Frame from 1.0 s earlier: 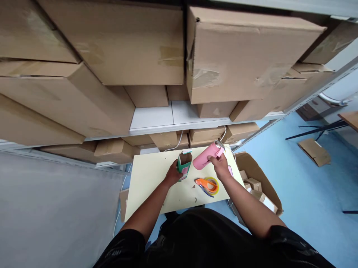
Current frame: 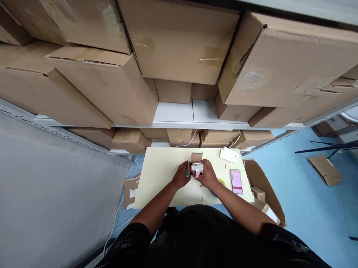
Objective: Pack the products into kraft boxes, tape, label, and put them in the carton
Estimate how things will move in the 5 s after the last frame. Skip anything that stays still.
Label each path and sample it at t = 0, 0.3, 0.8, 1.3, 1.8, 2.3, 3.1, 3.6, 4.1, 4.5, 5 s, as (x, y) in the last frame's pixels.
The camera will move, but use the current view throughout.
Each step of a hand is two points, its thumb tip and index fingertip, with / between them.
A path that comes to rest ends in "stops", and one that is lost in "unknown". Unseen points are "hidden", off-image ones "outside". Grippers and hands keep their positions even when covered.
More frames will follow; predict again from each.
left hand: (190, 176)/(191, 162) (191, 176)/(190, 162) (190, 176)/(189, 162) (190, 178)/(192, 170) (190, 175)/(195, 167) (187, 175)/(189, 168) stops
right hand: (195, 174)/(196, 164) (194, 175)/(194, 165) (197, 176)/(194, 161) (196, 179)/(194, 170) (197, 177)/(192, 167) (194, 176)/(191, 170) (195, 170)/(191, 168) (195, 175)/(191, 165) (198, 172)/(194, 165) (197, 175)/(192, 172) (197, 173)/(192, 166)

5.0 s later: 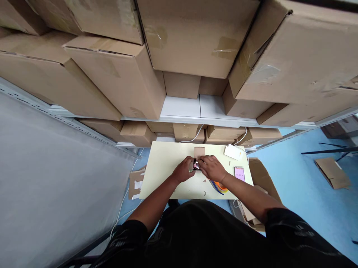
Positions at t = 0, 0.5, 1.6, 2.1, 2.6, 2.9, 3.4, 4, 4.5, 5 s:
green and white product box: (197, 164) (197, 163) (197, 163) (198, 164) (198, 164) (197, 164) (192, 162) (164, 145) stops
left hand: (193, 171)/(195, 161) (191, 168)/(195, 161) (198, 165)/(200, 161) (196, 167)/(199, 163) (196, 172)/(200, 168) (191, 172)/(190, 162) (187, 171)/(187, 162) (158, 152)/(159, 145) (155, 158)/(154, 154) (160, 193)/(158, 190)
right hand: (202, 168)/(197, 161) (201, 167)/(199, 159) (200, 169)/(199, 165) (201, 170)/(202, 165) (201, 170)/(202, 166) (203, 173)/(202, 166) (198, 174)/(194, 163) (168, 156)/(167, 146) (174, 159)/(176, 154) (186, 178)/(184, 174)

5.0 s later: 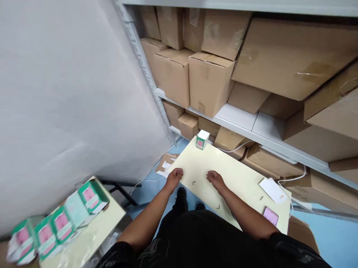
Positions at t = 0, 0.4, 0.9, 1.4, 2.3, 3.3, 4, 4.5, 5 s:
left hand: (183, 173)/(183, 171) (164, 210)/(164, 205) outside outside outside unknown
right hand: (208, 176)/(207, 173) (187, 193)/(187, 190) (141, 255)/(144, 245) outside outside outside unknown

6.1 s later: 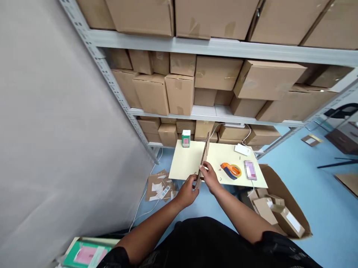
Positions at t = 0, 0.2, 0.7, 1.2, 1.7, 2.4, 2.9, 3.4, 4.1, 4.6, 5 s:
kraft shipping box: (203, 160) (208, 158) (216, 153) (218, 152) (219, 148) (217, 151) (214, 151) (213, 150) stops
left hand: (198, 189)/(200, 179) (205, 186)/(204, 168) (217, 152)/(214, 155) (219, 151)/(215, 153) (209, 155)/(211, 147) (212, 159)/(211, 156) (210, 156)/(211, 149) (206, 153)/(203, 144) (203, 153)/(202, 153) (202, 150)/(201, 147) (203, 151)/(204, 140)
right hand: (201, 166)/(202, 162) (206, 162)/(206, 160) (217, 158)/(213, 156) (217, 154)/(215, 156) (227, 149)/(223, 148) (223, 148)/(222, 139) (220, 150)/(219, 151) (218, 147)/(218, 150) (222, 153)/(221, 153) (221, 152)/(221, 152) (220, 152)/(225, 142)

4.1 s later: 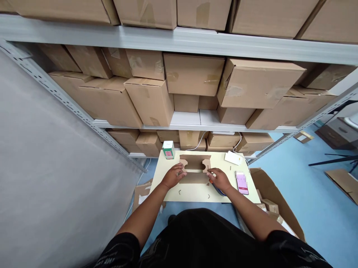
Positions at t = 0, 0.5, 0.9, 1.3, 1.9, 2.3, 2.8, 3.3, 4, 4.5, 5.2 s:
orange and blue tape dispenser: (220, 190) (220, 190) (220, 190) (220, 190) (221, 184) (224, 178) (205, 164) (197, 164) (196, 165) (201, 167) (199, 168)
left hand: (185, 173)/(185, 172) (185, 169)/(184, 165) (186, 169)/(186, 156) (186, 168)/(185, 171) (185, 168)/(186, 169) (185, 168)/(186, 170) (185, 169)/(186, 170) (184, 157)/(186, 161) (186, 160)/(185, 162) (170, 165)/(171, 166) (175, 170)/(176, 170)
right hand: (208, 173)/(207, 171) (207, 170)/(208, 169) (206, 169)/(211, 157) (208, 169)/(206, 166) (219, 190)/(220, 187) (226, 183)/(227, 184) (208, 160)/(212, 167) (196, 161)/(202, 165) (194, 163)/(202, 166) (196, 166)/(206, 167) (194, 166)/(204, 168)

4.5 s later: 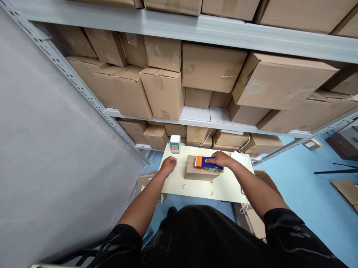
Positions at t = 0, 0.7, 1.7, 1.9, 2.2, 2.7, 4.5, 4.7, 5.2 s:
kraft shipping box: (201, 170) (201, 170) (203, 171) (203, 172) (204, 171) (206, 166) stops
orange and blue tape dispenser: (209, 164) (207, 165) (207, 164) (207, 164) (209, 165) (236, 161) (236, 172) (228, 167) (227, 171)
right hand: (204, 162)/(213, 164) (201, 162)/(211, 165) (200, 162)/(209, 164) (201, 163)/(209, 164) (202, 163)/(211, 164) (230, 159)/(237, 161) (228, 163)/(234, 168) (228, 165)/(231, 170) (223, 172)/(224, 172)

